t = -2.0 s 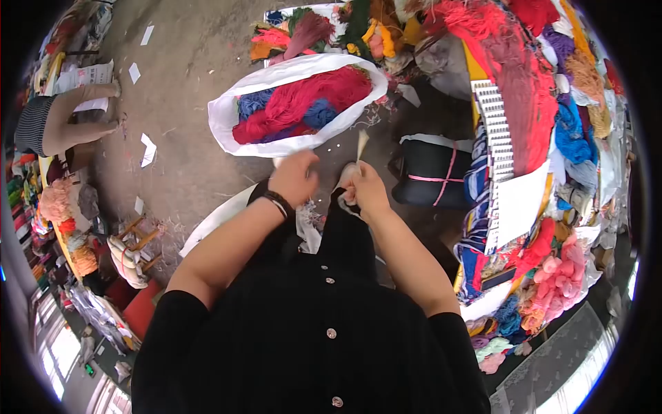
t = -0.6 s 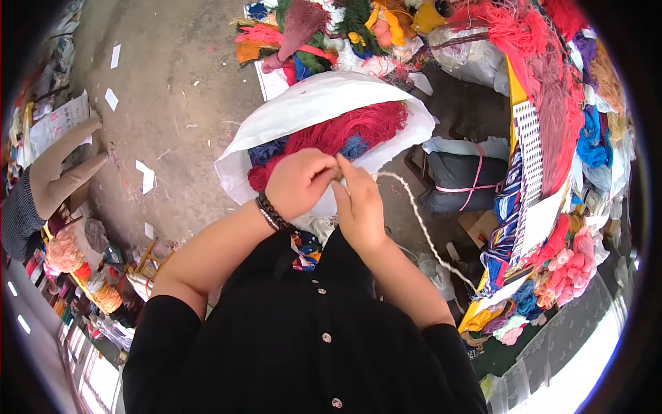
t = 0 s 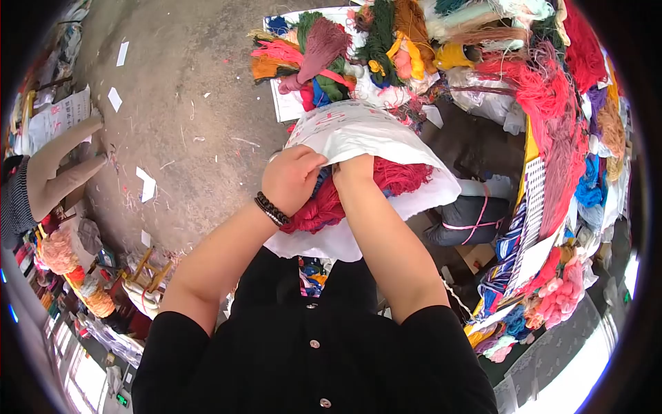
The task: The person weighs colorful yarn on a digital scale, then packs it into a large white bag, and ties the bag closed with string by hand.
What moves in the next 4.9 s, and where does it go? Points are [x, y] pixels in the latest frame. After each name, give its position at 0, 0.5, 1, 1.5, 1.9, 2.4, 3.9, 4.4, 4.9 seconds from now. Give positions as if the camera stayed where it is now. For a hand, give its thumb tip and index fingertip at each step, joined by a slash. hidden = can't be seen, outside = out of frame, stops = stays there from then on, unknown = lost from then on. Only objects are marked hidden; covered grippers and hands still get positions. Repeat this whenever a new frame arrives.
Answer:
large white bag of yarn: [357, 171] [361, 178] [388, 200] [388, 200] [388, 200] [388, 200] [425, 178] [388, 177] [355, 169]
beige twisted string: [455, 295] [450, 289] [287, 123] [412, 179] [324, 274] [310, 188] hidden [328, 179] [335, 174]
left hand: [316, 167]/[321, 160] [335, 127]/[331, 125] [89, 92]/[90, 92] [135, 130]/[144, 142] [396, 246]/[396, 234] [311, 120]/[324, 114] [404, 192]/[397, 194] [259, 179]/[259, 177] [268, 200]/[263, 187]
right hand: [348, 135]/[345, 127] [338, 155]/[335, 137] [389, 217]/[362, 226] [402, 219]/[408, 199] [333, 277]/[335, 268] [363, 264]/[366, 258] [435, 223]/[438, 214] [451, 204]/[445, 202] [291, 223]/[296, 225]

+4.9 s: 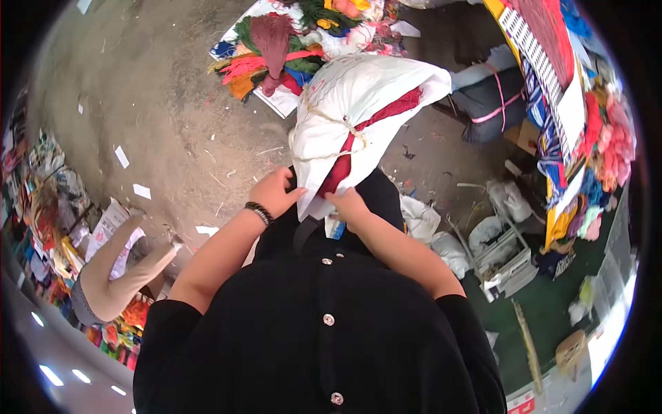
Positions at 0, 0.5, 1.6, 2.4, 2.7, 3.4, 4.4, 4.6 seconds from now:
large white bag of yarn: [354, 119] [359, 119] [369, 135] [384, 144] [391, 147] [376, 132] [361, 130] [365, 131]
left hand: [297, 187]/[287, 180] [332, 180]/[336, 189] [325, 180]/[312, 189] [338, 181]/[324, 187] [359, 199]/[346, 193] [345, 181]/[340, 188] [322, 197]/[316, 190] [327, 175]/[321, 186]
right hand: [330, 194]/[337, 193] [334, 204]/[338, 201] [331, 179]/[350, 172] [327, 202]/[365, 198] [339, 197]/[350, 190] [336, 191]/[332, 187] [325, 172]/[317, 173] [330, 177]/[323, 174]

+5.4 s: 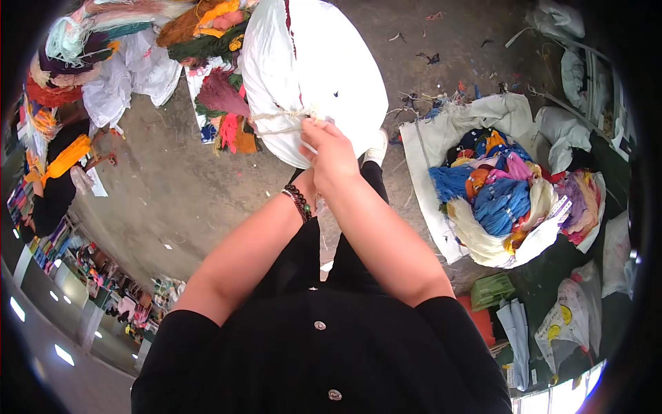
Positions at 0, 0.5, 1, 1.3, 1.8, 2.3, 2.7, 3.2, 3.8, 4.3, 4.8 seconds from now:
large white bag of yarn: [313, 83] [309, 86] [299, 88] [295, 89] [283, 93] [289, 94] [281, 90] [276, 79] [273, 90] [275, 87] [281, 73]
beige twisted string: [293, 118] [318, 139] [308, 123] [292, 116] [276, 121] [313, 113] [309, 113] [289, 112] [312, 107] [312, 111] [240, 112]
left hand: [338, 162]/[337, 167] [325, 163]/[321, 173] [322, 167]/[326, 167] [324, 168]/[325, 170] [319, 167]/[318, 173] [311, 156]/[304, 162] [309, 165]/[310, 164] [316, 172]/[316, 174] [304, 162]/[303, 165] [297, 158]/[310, 168] [310, 160]/[315, 166]
right hand: [308, 122]/[305, 126] [348, 177]/[345, 178] [343, 200]/[343, 200] [278, 188]/[277, 178] [295, 86]/[296, 95] [288, 189]/[289, 193] [326, 202]/[327, 201] [271, 188]/[276, 180] [378, 122]/[372, 126] [293, 206]/[296, 204] [277, 156]/[272, 148]

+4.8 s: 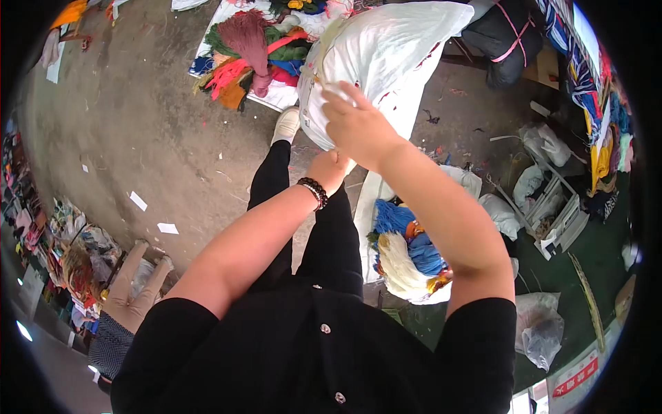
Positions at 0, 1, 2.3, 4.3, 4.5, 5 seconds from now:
large white bag of yarn: [370, 72] [376, 83] [368, 84] [304, 184] [310, 180] [310, 187]
beige twisted string: [323, 78] [346, 109] [333, 136] stops
left hand: [348, 157]/[342, 162] [349, 149]/[344, 167] [335, 161]/[332, 167] [361, 185]/[381, 175] [374, 177]/[388, 177] [376, 185]/[388, 187]
right hand: [347, 142]/[344, 132] [362, 152]/[361, 154] [433, 122]/[437, 90] [399, 187]/[415, 194] [406, 186]/[424, 191] [410, 198]/[421, 183]

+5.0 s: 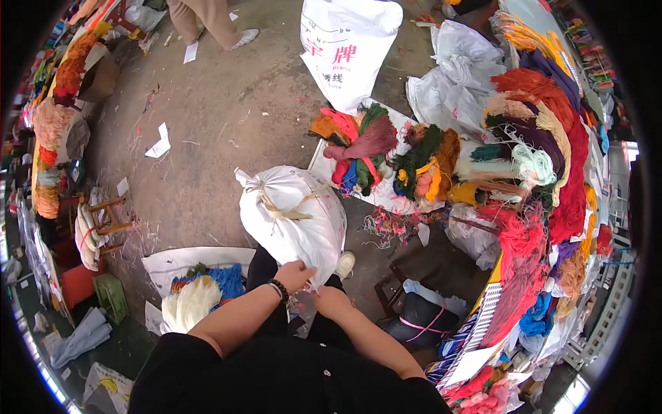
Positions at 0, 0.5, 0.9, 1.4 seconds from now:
left hand: [313, 268]/[308, 276] [307, 274]/[308, 279] [325, 270]/[334, 279] [324, 266]/[319, 279]
right hand: [312, 294]/[321, 297] [317, 278]/[310, 278] [318, 280]/[318, 280] [306, 231]/[306, 224]

